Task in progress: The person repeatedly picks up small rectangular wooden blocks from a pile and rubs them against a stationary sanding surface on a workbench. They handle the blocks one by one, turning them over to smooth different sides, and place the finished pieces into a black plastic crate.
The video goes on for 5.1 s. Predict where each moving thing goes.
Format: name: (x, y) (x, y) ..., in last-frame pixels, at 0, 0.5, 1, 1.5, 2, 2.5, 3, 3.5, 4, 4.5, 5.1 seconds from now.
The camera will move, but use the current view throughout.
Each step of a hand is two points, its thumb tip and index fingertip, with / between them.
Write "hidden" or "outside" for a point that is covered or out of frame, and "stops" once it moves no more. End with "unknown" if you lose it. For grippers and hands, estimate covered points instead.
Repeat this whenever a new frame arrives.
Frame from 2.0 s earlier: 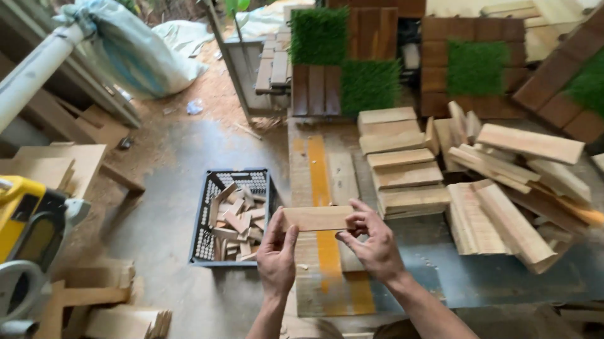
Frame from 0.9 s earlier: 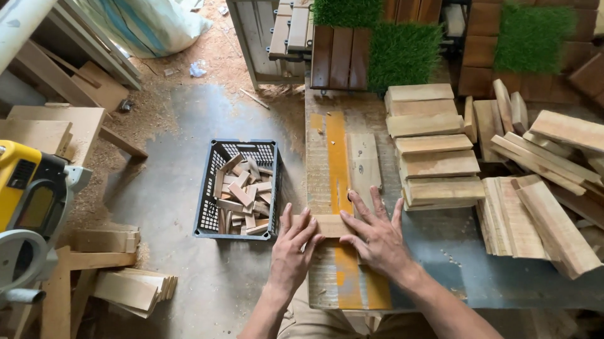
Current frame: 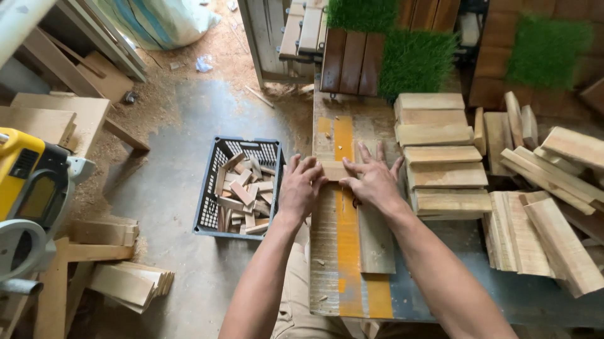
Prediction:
small pale wooden block: (334, 170) (327, 142) (322, 229) (336, 223) (337, 206) (337, 198) (337, 170) (339, 133) (340, 204) (351, 216) (327, 231)
left hand: (328, 179)/(321, 165) (334, 164)/(321, 164) (307, 237)/(288, 216) (327, 243)/(326, 221) (332, 218)/(328, 201) (331, 208)/(328, 193) (330, 180)/(328, 166) (337, 149)/(341, 138) (330, 232)/(328, 199) (341, 241)/(338, 222) (300, 264)/(290, 229)
right hand: (342, 183)/(342, 163) (353, 198)/(358, 172) (335, 258)/(341, 227) (338, 242)/(338, 216) (338, 222)/(340, 194) (336, 212)/(340, 185) (336, 184)/(339, 157) (369, 171)/(378, 142) (382, 217)/(379, 208) (393, 251)/(396, 212) (367, 235)/(360, 212)

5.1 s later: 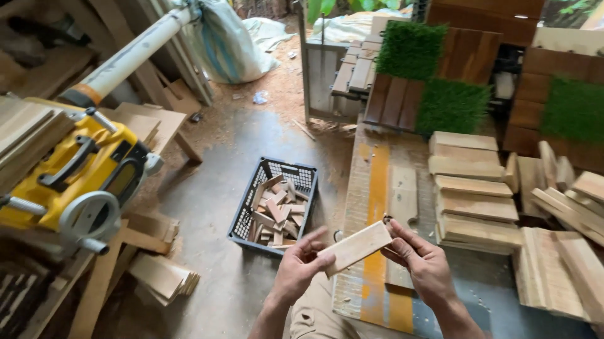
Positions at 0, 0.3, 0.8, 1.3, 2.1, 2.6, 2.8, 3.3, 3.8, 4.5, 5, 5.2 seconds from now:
small pale wooden block: (355, 248) (289, 200) (273, 206) stops
small pale wooden block: (478, 232) (478, 232) (478, 232) (472, 230) (397, 246) (355, 246) (358, 256) (350, 278) (367, 244) (371, 206) (373, 173) (374, 163)
left hand: (332, 257)/(325, 229) (275, 218)/(266, 212) (394, 238)/(396, 227) (467, 259)/(457, 226) (366, 257)/(367, 237) (332, 240)/(329, 226) (335, 240)/(337, 237) (328, 267)/(329, 266) (354, 252)/(353, 230) (362, 212)/(359, 199) (366, 178)/(363, 166) (359, 165)/(360, 156)
right hand: (395, 242)/(391, 223) (381, 248)/(378, 228) (483, 254)/(492, 235) (474, 260)/(495, 231) (425, 265)/(433, 246) (379, 259)/(382, 238) (376, 268)/(379, 249) (369, 297)/(366, 280) (374, 260)/(369, 243) (373, 217)/(373, 208) (376, 181)/(374, 172) (378, 180)/(380, 164)

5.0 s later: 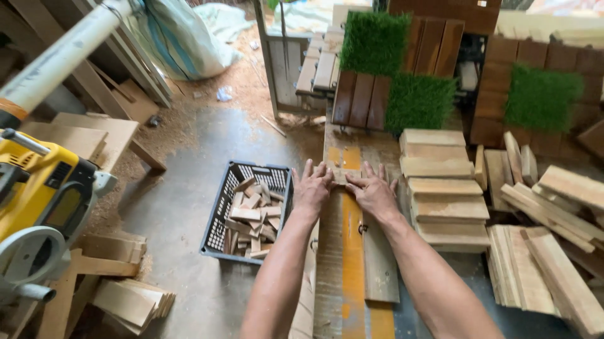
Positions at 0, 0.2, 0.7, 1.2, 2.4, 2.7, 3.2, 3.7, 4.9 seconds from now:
small pale wooden block: (343, 177) (343, 167) (344, 239) (330, 282) (340, 226) (339, 218) (341, 179) (344, 174) (240, 212)
left hand: (336, 182)/(332, 170) (328, 168)/(328, 159) (355, 241)/(342, 229) (306, 279)/(304, 264) (333, 233)/(327, 217) (333, 226)/(327, 211) (335, 185)/(330, 172) (337, 184)/(334, 178) (261, 238)/(225, 242)
right hand: (347, 186)/(345, 177) (348, 186)/(350, 167) (354, 266)/(363, 233) (343, 302)/(346, 277) (344, 239)/(346, 221) (344, 231)/(345, 213) (343, 188)/(345, 172) (358, 194)/(353, 165) (383, 254)/(377, 241)

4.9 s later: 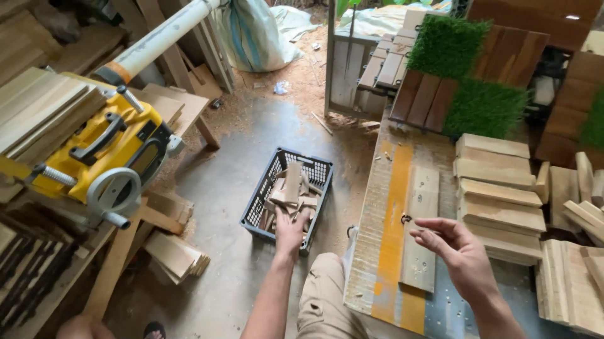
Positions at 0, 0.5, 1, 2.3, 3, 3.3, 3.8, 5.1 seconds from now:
small light tan wooden block: (500, 242) (500, 242) (491, 249) (375, 250) (375, 253) (380, 232) (382, 212) (362, 256)
left hand: (309, 208)/(274, 209) (446, 251)/(436, 221) (465, 261)/(470, 237) (348, 260)/(344, 232) (365, 259)/(360, 232) (374, 238)/(367, 219) (379, 219)/(370, 199) (349, 250)/(335, 233)
right hand: (426, 234)/(421, 223) (516, 256)/(531, 239) (496, 274)/(511, 248) (401, 274)/(407, 248) (375, 270)/(381, 243) (384, 245)/(389, 226) (388, 227)/(392, 205) (374, 275)/(380, 248)

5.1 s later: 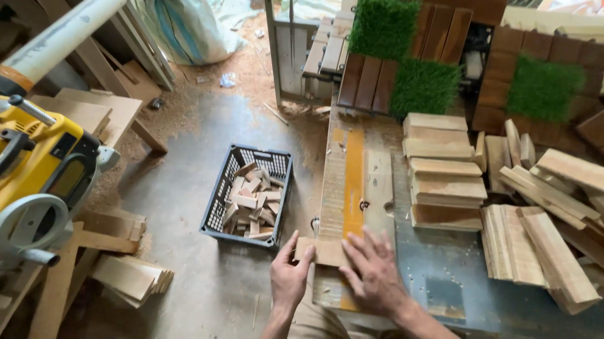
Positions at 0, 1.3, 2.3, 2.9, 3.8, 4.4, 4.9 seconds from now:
small light tan wooden block: (326, 252) (341, 187) (344, 240) (323, 246) hidden hidden hidden
small brown and tan wooden block: (446, 217) (446, 217) (446, 217) (446, 217) (446, 217) (407, 211) (330, 250)
left hand: (312, 249)/(296, 232) (340, 197)/(332, 178) (319, 236)/(330, 232) (297, 238)/(298, 224) (366, 232)/(357, 209) (389, 218)/(376, 195) (317, 259)/(306, 239)
right hand: (339, 270)/(342, 241) (348, 199)/(347, 179) (368, 245)/(369, 214) (344, 268)/(357, 237) (444, 222)/(450, 204) (415, 231)/(436, 205) (339, 270)/(349, 240)

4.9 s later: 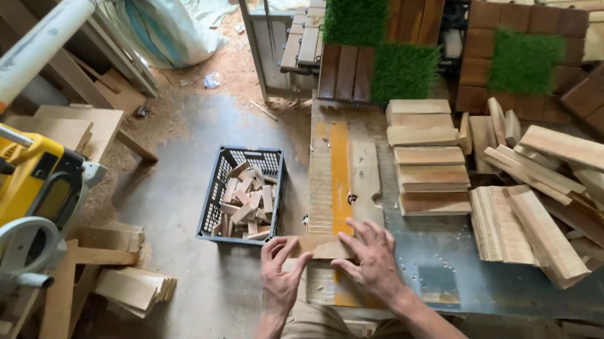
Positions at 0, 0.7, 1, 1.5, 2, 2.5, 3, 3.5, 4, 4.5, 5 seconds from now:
small brown and tan wooden block: (321, 247) (332, 208) (332, 199) (332, 185) (325, 153) (315, 253) (331, 228) (332, 194) (335, 161) (332, 197) (284, 308)
left hand: (309, 256)/(296, 237) (329, 219)/(316, 202) (330, 210)/(317, 192) (330, 195)/(319, 178) (325, 171)/(320, 165) (304, 251)/(286, 232) (323, 237)/(321, 219) (327, 206)/(323, 190) (328, 168)/(325, 155) (325, 183)/(327, 210) (301, 307)/(300, 306)
right hand: (333, 264)/(340, 234) (339, 222)/(342, 200) (339, 212)/(342, 191) (340, 198)/(341, 176) (351, 186)/(356, 163) (332, 269)/(334, 240) (335, 243)/(333, 215) (337, 210)/(333, 185) (350, 162)/(354, 143) (354, 193)/(354, 164) (302, 284)/(291, 268)

